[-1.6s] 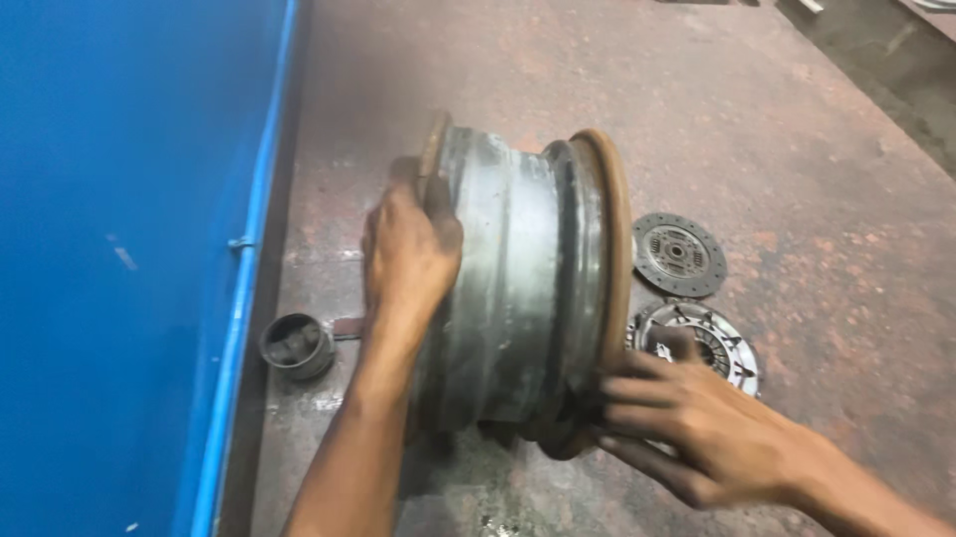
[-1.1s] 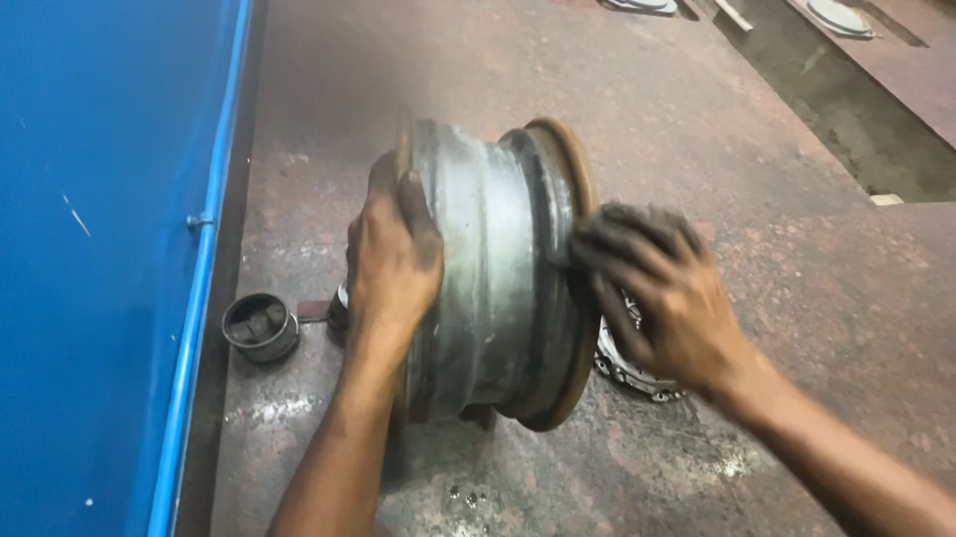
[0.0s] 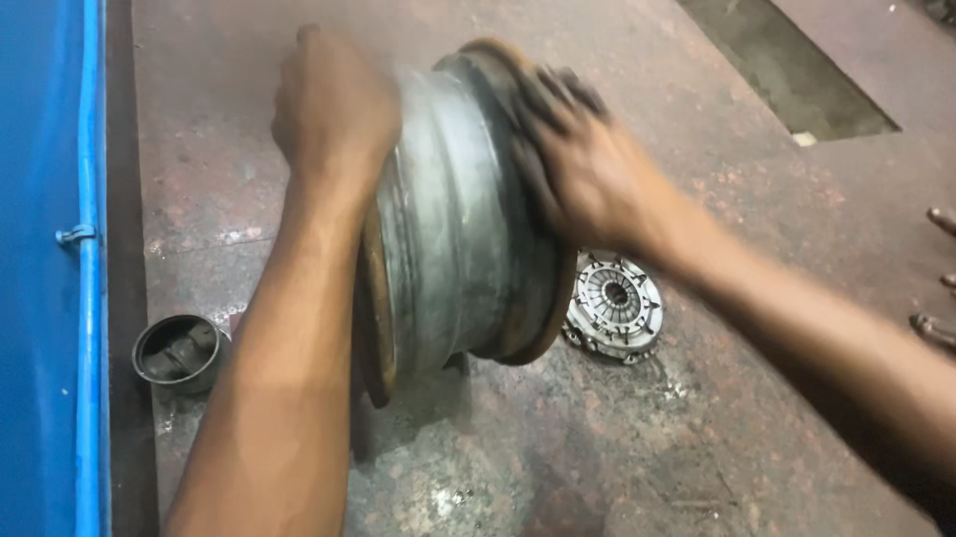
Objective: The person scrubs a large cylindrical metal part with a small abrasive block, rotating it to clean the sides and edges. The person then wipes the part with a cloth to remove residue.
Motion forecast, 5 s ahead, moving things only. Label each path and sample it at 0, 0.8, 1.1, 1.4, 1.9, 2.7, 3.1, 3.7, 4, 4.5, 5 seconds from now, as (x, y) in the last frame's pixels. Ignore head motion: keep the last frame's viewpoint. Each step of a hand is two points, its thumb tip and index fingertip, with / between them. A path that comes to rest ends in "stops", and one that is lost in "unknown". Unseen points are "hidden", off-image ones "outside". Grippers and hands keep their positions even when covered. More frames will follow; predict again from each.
rusty metal wheel rim: (451, 221) (447, 221) (453, 226) (459, 213) (442, 182) (440, 219) (445, 215) (444, 214) (439, 213) (444, 200) (445, 206)
small dark abrasive pad: (535, 92) (522, 81) (510, 65) (555, 275) (539, 154) (534, 142) (534, 112) (544, 186) (514, 83) (547, 190) (537, 114)
left hand: (362, 66)/(336, 51) (358, 84)/(331, 75) (353, 117)/(339, 102) (363, 91)/(320, 37) (387, 227)/(370, 219) (361, 202)/(347, 197) (375, 193)/(296, 106) (350, 150)/(288, 62) (349, 146)/(296, 69) (348, 151)/(284, 46) (349, 154)/(287, 79)
right hand: (522, 157)/(518, 106) (532, 156)/(520, 108) (506, 108)/(500, 84) (548, 293)/(549, 234) (503, 218)/(541, 140) (526, 179)/(515, 129) (530, 173)/(523, 124) (541, 217)/(527, 163) (529, 182)/(523, 132) (533, 210)/(527, 155) (512, 126)/(544, 104)

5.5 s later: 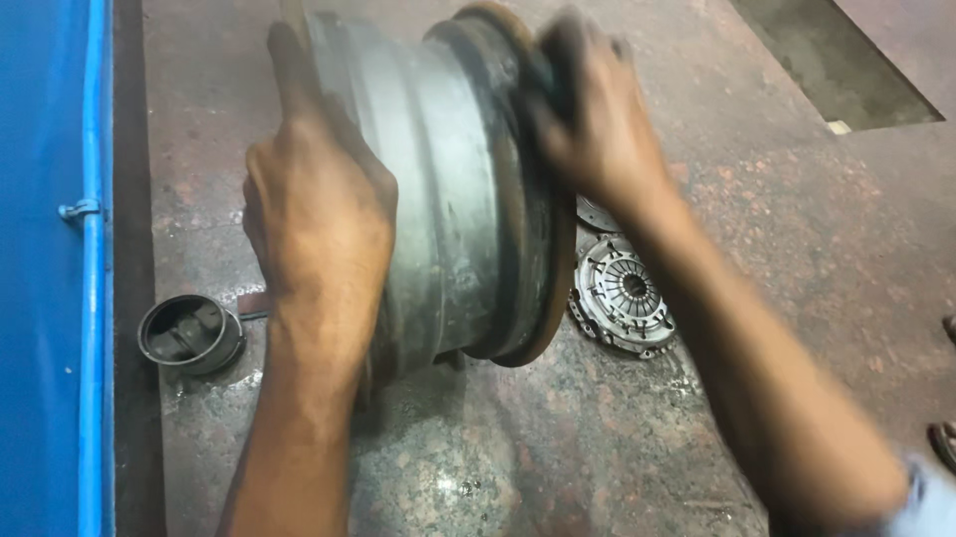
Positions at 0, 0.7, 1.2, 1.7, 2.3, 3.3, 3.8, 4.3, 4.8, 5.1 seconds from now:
rusty metal wheel rim: (441, 191) (443, 211) (420, 222) (423, 214) (417, 210) (426, 211) (430, 207) (429, 172) (421, 240) (426, 230)
small dark abrasive pad: (547, 78) (551, 99) (585, 234) (564, 123) (538, 139) (493, 30) (489, 5) outside (559, 163) (578, 241)
left hand: (332, 105)/(270, 24) (370, 304)/(359, 303) (302, 159)/(321, 190) (295, 133)/(311, 174) (297, 130)/(308, 162) (312, 137)/(320, 169) (311, 106)/(310, 132) (354, 247)/(341, 255) (335, 203)/(354, 244) (327, 143)/(343, 181)
right hand: (528, 118)/(554, 71) (553, 64)/(560, 38) (584, 211)/(592, 192) (543, 115)/(546, 102) (528, 202)/(523, 145) (479, 83)/(489, 89) (427, 117)/(460, 39) (422, 48)/(436, 9) (458, 248)/(523, 142) (472, 316)/(533, 210)

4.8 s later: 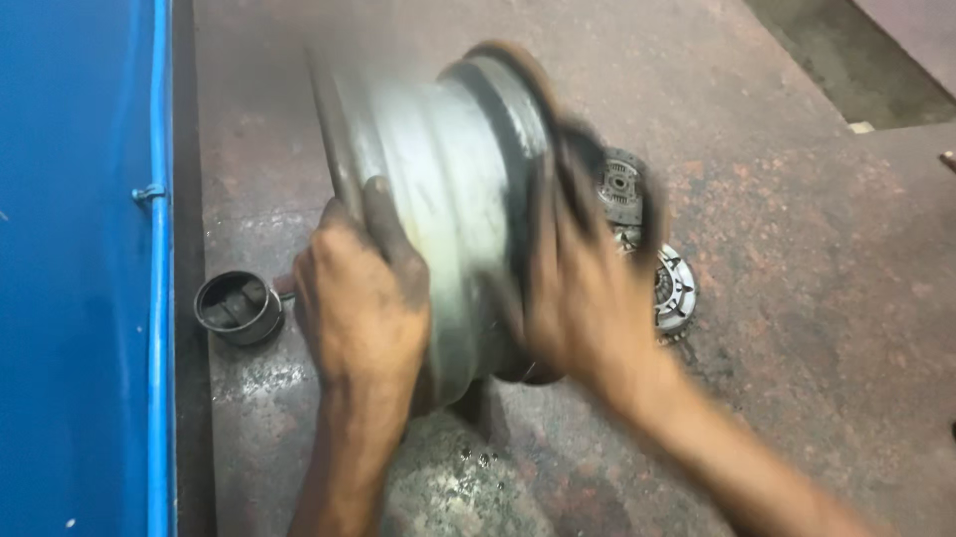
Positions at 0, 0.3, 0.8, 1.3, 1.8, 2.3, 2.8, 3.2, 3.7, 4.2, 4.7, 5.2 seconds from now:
rusty metal wheel rim: (448, 224) (452, 215) (452, 204) (461, 227) (455, 211) (439, 219) (444, 228) (439, 220) (430, 223) (431, 227) (432, 227) (447, 225)
small dark abrasive pad: (575, 152) (593, 225) (585, 201) (534, 97) (401, 215) (360, 213) (343, 147) (284, 66) (342, 204) (262, 65) (299, 213) (283, 41)
left hand: (373, 188)/(387, 229) (367, 135)/(378, 171) (368, 103)/(361, 151) (368, 157)/(362, 181) (332, 225)/(355, 200) (310, 243)/(347, 237) (321, 258)/(358, 278) (321, 266)/(344, 283) (320, 263)/(338, 278) (334, 288)/(347, 311) (341, 304)/(350, 333) (366, 357)/(367, 365)
right hand: (482, 231)/(542, 135) (494, 295)/(551, 197) (557, 261)/(547, 207) (532, 181)/(533, 129) (416, 279)/(411, 243) (386, 259)/(368, 210) (364, 202)/(335, 146) (351, 236)/(319, 181) (338, 246)/(307, 184) (312, 142)/(290, 106) (326, 240)/(293, 184) (323, 85)/(315, 60)

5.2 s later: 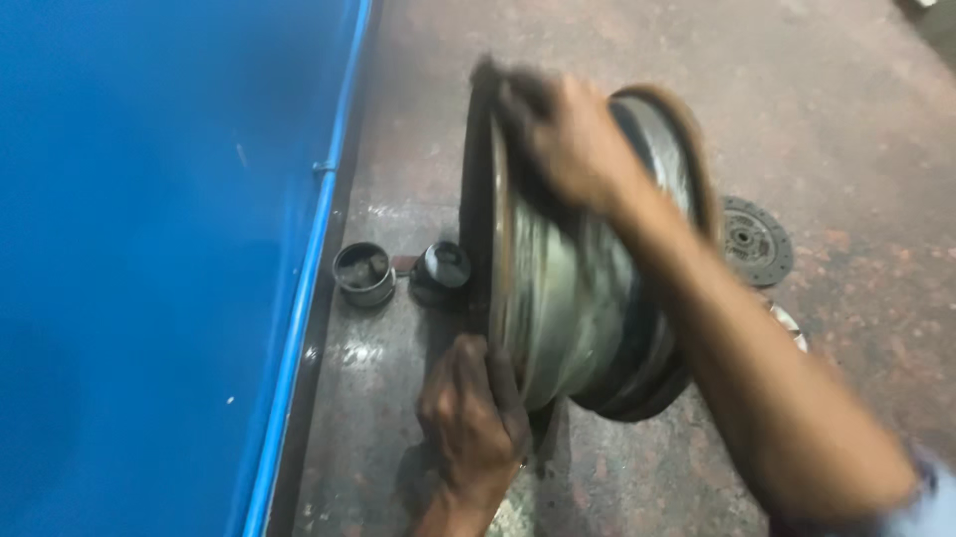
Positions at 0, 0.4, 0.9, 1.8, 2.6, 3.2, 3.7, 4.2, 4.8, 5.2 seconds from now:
rusty metal wheel rim: (587, 251) (574, 251) (577, 252) (591, 281) (568, 262) (579, 265) (580, 280) (594, 268) (578, 265) (572, 241)
small dark abrasive pad: (487, 78) (486, 241) (475, 92) (479, 111) (445, 233) (477, 180) (482, 110) (505, 66) (480, 264) (468, 68)
left hand: (493, 350)/(489, 358) (503, 321)/(495, 319) (517, 305)/(484, 283) (494, 296)/(502, 355) (423, 273)/(476, 302) (445, 262)/(472, 275) (475, 275)/(480, 235) (496, 343)/(480, 327) (519, 307)/(506, 292) (512, 322)/(515, 369)
right hand: (512, 116)/(503, 94) (500, 250)/(475, 197) (502, 173)/(480, 123) (512, 172)/(498, 165) (470, 252)/(452, 207) (491, 196)/(481, 156) (494, 141)/(486, 130) (494, 65)/(497, 64) (506, 266)/(484, 216) (485, 94)/(476, 89)

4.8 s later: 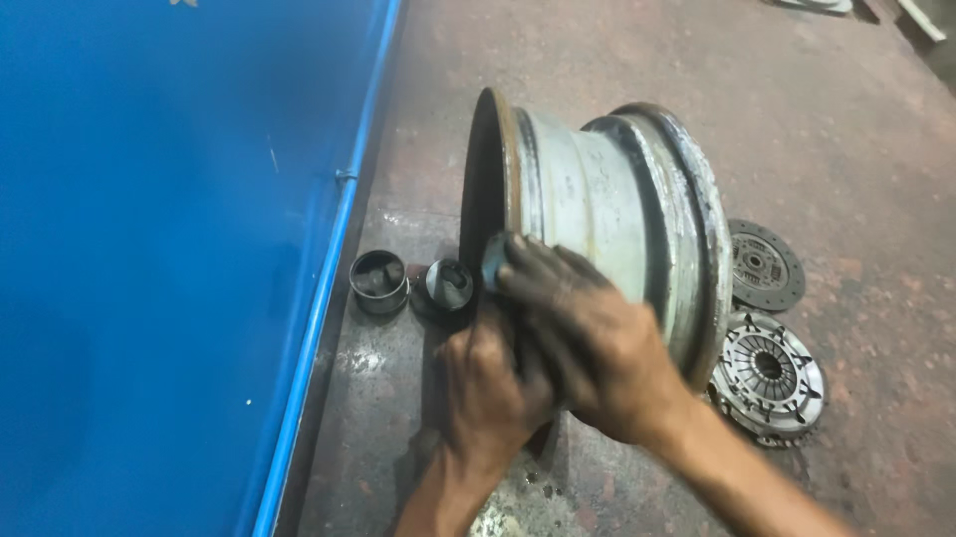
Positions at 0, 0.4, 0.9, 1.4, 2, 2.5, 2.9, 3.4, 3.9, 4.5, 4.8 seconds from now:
rusty metal wheel rim: (595, 265) (589, 241) (585, 249) (595, 254) (579, 230) (591, 243) (595, 255) (592, 233) (593, 248) (596, 250) (594, 224)
small dark abrasive pad: (497, 260) (490, 65) (496, 233) (505, 97) (495, 39) (520, 124) (524, 185) (506, 213) (479, 84) (473, 151) (499, 13)
left hand: (534, 305)/(522, 291) (526, 321)/(528, 369) (529, 302)/(509, 301) (524, 308)/(501, 294) (504, 336)/(510, 364) (482, 278)/(510, 342) (496, 319)/(486, 281) (484, 279)/(516, 326) (512, 264)/(479, 250) (515, 291)/(499, 272) (513, 333)/(497, 327)
right hand: (524, 263)/(503, 212) (506, 92)/(497, 88) (518, 241)/(496, 195) (513, 141)/(507, 139) (493, 56)/(501, 60) (525, 172)/(516, 143) (524, 226)/(511, 176) (501, 254)/(495, 196) (507, 167)/(488, 125) (507, 191)/(484, 152) (513, 38)/(497, 28)

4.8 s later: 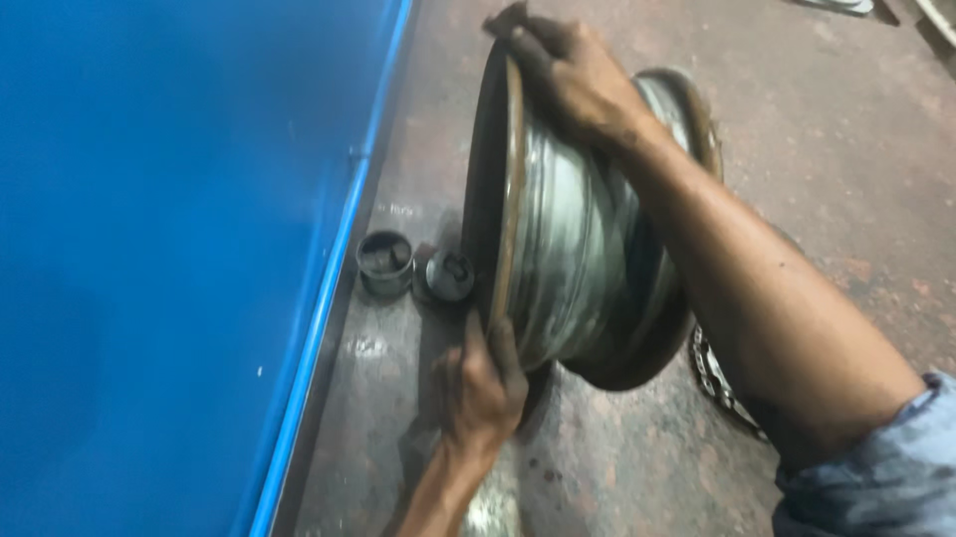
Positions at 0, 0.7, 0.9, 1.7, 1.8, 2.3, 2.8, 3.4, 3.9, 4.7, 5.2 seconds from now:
rusty metal wheel rim: (587, 221) (579, 232) (590, 231) (576, 229) (577, 226) (574, 223) (571, 230) (572, 232) (582, 221) (588, 233) (568, 202)
small dark abrasive pad: (506, 22) (506, 190) (486, 83) (473, 175) (478, 160) (490, 91) (469, 195) (496, 149) (502, 138) (480, 119) (474, 30)
left hand: (506, 321)/(493, 317) (501, 275)/(521, 307) (508, 273)/(509, 275) (501, 281)/(511, 302) (498, 289)/(502, 294) (506, 280)/(520, 326) (485, 264)/(509, 289) (484, 264)/(489, 277) (484, 279)/(484, 291) (479, 247)/(500, 273) (483, 310)/(498, 321)
right hand: (517, 45)/(505, 37) (524, 209)/(501, 166) (513, 192)/(486, 154) (502, 201)/(482, 148) (516, 199)/(501, 147) (512, 152)/(494, 104) (500, 208)/(473, 170) (499, 191)/(487, 136) (505, 143)/(500, 116) (507, 187)/(485, 138) (480, 43)/(465, 29)

